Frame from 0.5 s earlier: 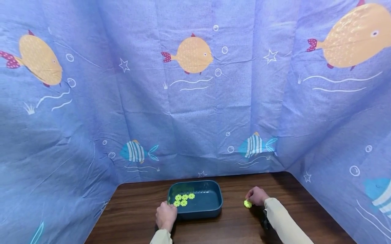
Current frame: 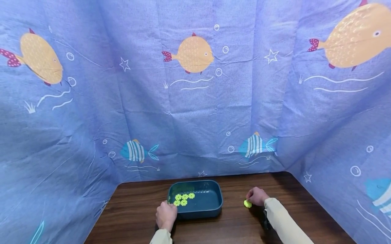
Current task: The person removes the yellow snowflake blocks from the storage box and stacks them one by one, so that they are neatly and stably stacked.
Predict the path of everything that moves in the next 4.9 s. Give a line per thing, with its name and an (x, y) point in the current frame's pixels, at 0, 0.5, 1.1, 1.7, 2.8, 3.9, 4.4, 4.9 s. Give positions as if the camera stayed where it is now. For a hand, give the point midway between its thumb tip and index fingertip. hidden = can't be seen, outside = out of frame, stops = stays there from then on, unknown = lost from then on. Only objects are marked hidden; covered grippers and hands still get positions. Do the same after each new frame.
yellow snowflake block: (191, 196) (191, 196) (191, 196) (191, 196) (191, 196) hidden (201, 201) (202, 198)
right hand: (250, 203) (246, 203) (246, 206) (245, 206) (203, 194) (201, 204) (205, 205) (205, 204)

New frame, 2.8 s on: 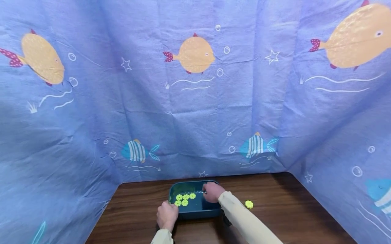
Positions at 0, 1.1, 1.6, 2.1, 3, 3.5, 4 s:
yellow snowflake block: (192, 196) hidden (202, 202) (203, 198) (205, 193) (229, 180) (247, 190)
right hand: (204, 195) (202, 205) (205, 206) (206, 204) (206, 196) (229, 182) (248, 191)

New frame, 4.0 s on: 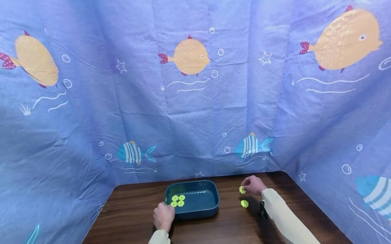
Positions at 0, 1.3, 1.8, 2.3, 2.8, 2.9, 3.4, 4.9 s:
yellow snowflake block: (243, 190) (244, 201) stops
right hand: (244, 191) (247, 201) (245, 201) (245, 203) (245, 203) (244, 203) (243, 204) (199, 186)

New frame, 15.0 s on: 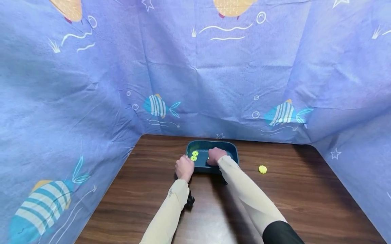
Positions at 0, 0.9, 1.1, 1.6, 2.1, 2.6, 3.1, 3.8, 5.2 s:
yellow snowflake block: (208, 160) hidden hidden (224, 151) (248, 144) (263, 160) (264, 166) stops
right hand: (209, 162) (213, 162) (216, 161) (225, 153) (250, 143) (265, 158) (267, 165) (266, 166) (262, 157)

